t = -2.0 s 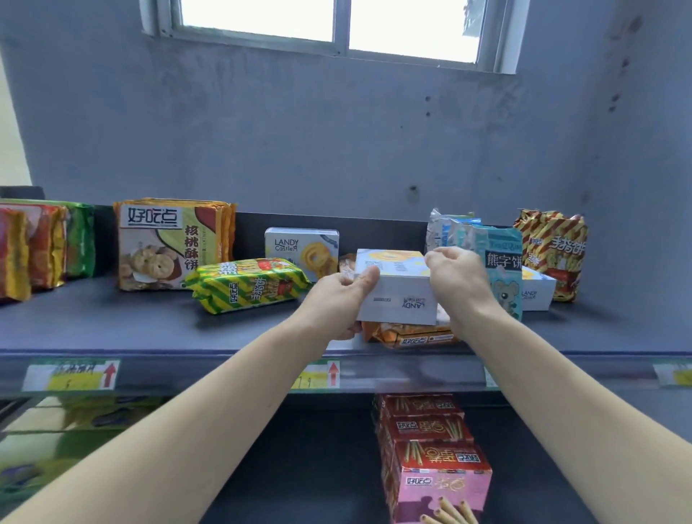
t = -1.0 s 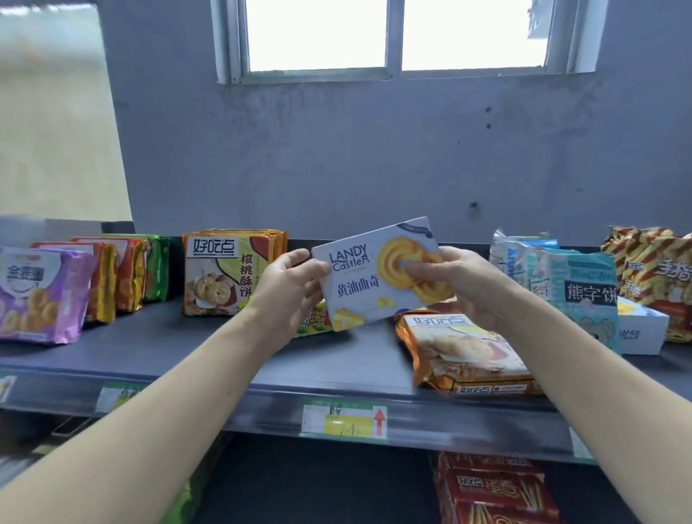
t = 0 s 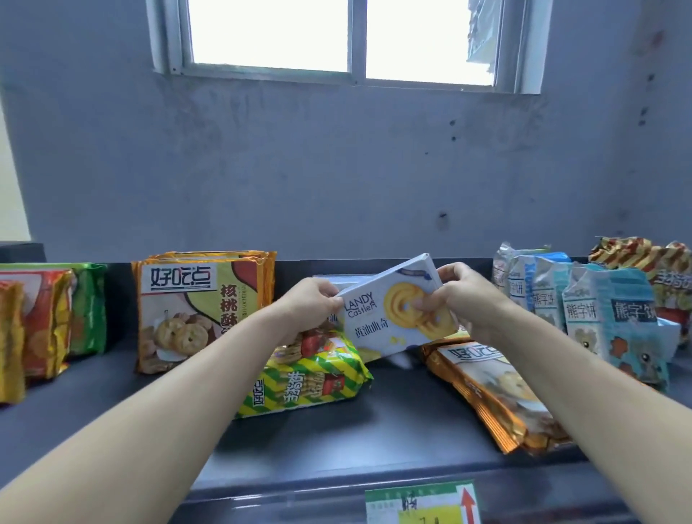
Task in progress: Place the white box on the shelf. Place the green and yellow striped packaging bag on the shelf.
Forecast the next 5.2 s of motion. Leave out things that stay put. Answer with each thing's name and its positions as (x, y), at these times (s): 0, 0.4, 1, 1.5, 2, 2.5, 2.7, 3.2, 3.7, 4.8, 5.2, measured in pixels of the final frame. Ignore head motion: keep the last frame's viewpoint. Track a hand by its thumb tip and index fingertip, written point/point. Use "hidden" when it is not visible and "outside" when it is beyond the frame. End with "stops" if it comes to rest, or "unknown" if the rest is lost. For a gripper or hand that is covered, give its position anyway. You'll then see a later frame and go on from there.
white Landy Castle cookie box: (396, 309) (363, 312) (359, 324) (362, 317) stops
green and yellow striped biscuit bag: (303, 375) (303, 375) (303, 375) (255, 388) (242, 399) (248, 406) (235, 403) (200, 412) (222, 364) outside outside
left hand: (342, 298)/(345, 307) (315, 291)/(309, 289) (311, 296)/(304, 290) (270, 330)/(259, 330) (226, 355)/(210, 372) (220, 368)/(258, 348) (226, 371)/(241, 327) (233, 361)/(189, 379) (210, 349)/(197, 341) outside outside
right hand: (412, 311)/(424, 282) (381, 318)/(386, 301) (401, 297)/(405, 278) (315, 372)/(330, 384) (285, 368)/(292, 385) (251, 405)/(267, 406) (265, 379)/(293, 388) (238, 372)/(278, 403) (246, 350)/(238, 344) outside outside

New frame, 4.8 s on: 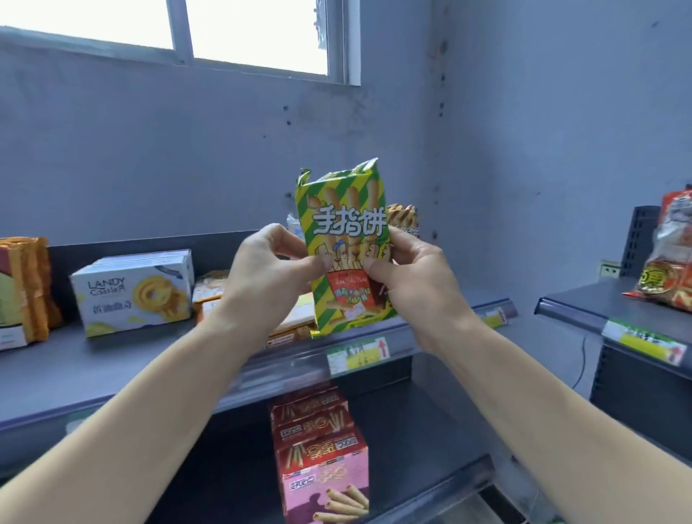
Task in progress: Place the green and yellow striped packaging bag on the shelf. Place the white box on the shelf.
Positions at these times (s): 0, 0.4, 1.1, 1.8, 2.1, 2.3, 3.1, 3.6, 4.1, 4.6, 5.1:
green and yellow striped biscuit bag: (346, 248) (409, 243) (458, 247) (425, 249) (425, 250) (430, 242) stops
white Landy Castle cookie box: hidden hidden (373, 260) (373, 260) (373, 260) (373, 260) (373, 260) (373, 260) (401, 276) (404, 280) (417, 265)
left hand: (333, 253)/(309, 255) (399, 245)/(379, 246) (440, 256)/(440, 251) (410, 256)/(410, 248) (402, 253)/(407, 245) (383, 255)/(391, 244) (387, 271)/(385, 264) (410, 267)/(397, 279) (421, 281)/(388, 260) (434, 261)/(399, 264) (435, 247)/(422, 244)
right hand: (361, 254)/(357, 223) (422, 247)/(418, 222) (466, 250)/(461, 235) (428, 247)/(422, 238) (434, 244)/(432, 234) (434, 234)/(427, 224) (408, 261)/(397, 254) (408, 256)/(397, 250) (409, 253)/(398, 250) (421, 237)/(408, 243) (419, 238)/(397, 246)

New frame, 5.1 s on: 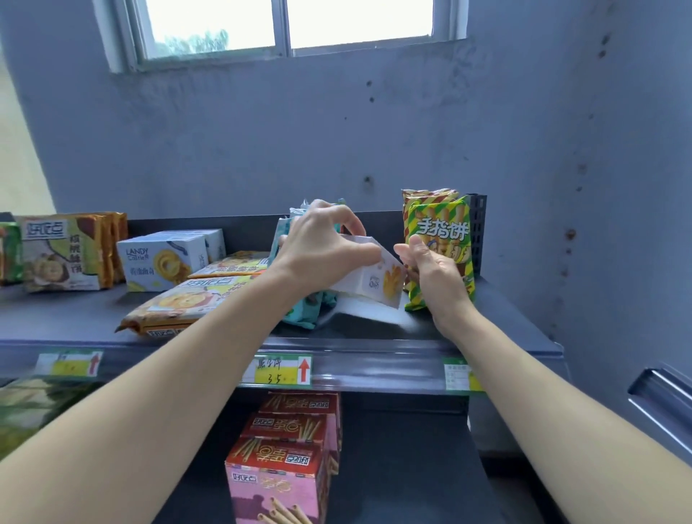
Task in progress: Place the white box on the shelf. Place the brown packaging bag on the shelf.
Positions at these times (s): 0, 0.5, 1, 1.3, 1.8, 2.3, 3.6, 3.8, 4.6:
white Landy Castle cookie box: (365, 272) (359, 273) (353, 235) (340, 232) (249, 196) (120, 208) (116, 270) (116, 276) (113, 285)
left hand: (378, 250)/(371, 244) (360, 297)/(352, 223) (320, 269)/(303, 192) (295, 250)/(290, 193) (203, 227)/(194, 176) (68, 233)/(60, 187) (85, 287)/(82, 251) (90, 285)/(82, 254) (112, 286)/(104, 293)
right hand: (412, 236)/(390, 244) (376, 253)/(368, 267) (397, 241)/(404, 230) (403, 241)/(403, 227) (310, 193)/(302, 181) (177, 205)/(169, 195) (132, 265)/(148, 260) (139, 265)/(175, 242) (183, 264)/(202, 267)

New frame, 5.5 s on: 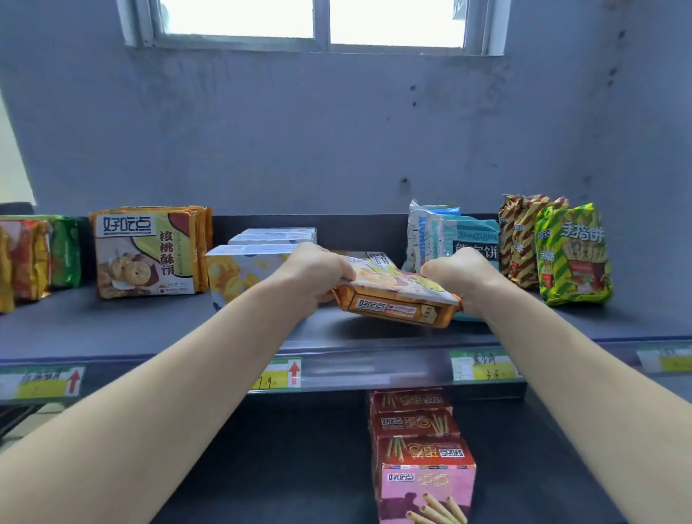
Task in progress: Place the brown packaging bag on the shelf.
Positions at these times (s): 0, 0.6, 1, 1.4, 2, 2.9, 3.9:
brown walnut cookie bag: (395, 288) (377, 244) (266, 234) (60, 235) (8, 261) (119, 269) (120, 265)
left hand: (353, 275)/(353, 266) (324, 256)/(332, 192) (196, 231)/(178, 183) outside outside (56, 268)/(57, 252) (203, 220)/(211, 202)
right hand: (424, 273)/(427, 266) (426, 260)/(416, 255) (329, 236)/(312, 232) (110, 223)/(68, 221) (53, 256)/(21, 249) (139, 274)/(123, 260) (288, 235)/(282, 220)

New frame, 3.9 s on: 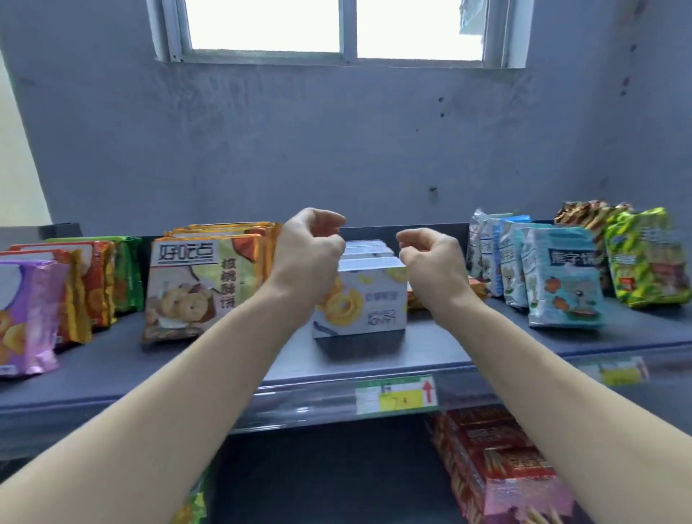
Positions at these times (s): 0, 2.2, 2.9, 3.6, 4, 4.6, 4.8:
brown walnut cookie bag: (474, 288) (448, 247) (460, 204) (443, 211) (294, 268) (171, 303) (185, 297)
left hand: (336, 237)/(345, 219) (442, 254)/(447, 252) (431, 248)/(429, 232) (411, 299)/(409, 274) (235, 319)/(167, 280) (120, 350)/(114, 334) (137, 334)/(133, 321)
right hand: (405, 249)/(392, 234) (481, 239)/(475, 239) (522, 219)/(511, 196) (464, 229)/(461, 225) (321, 268)/(344, 243) (188, 267)/(200, 238) (202, 265)/(211, 240)

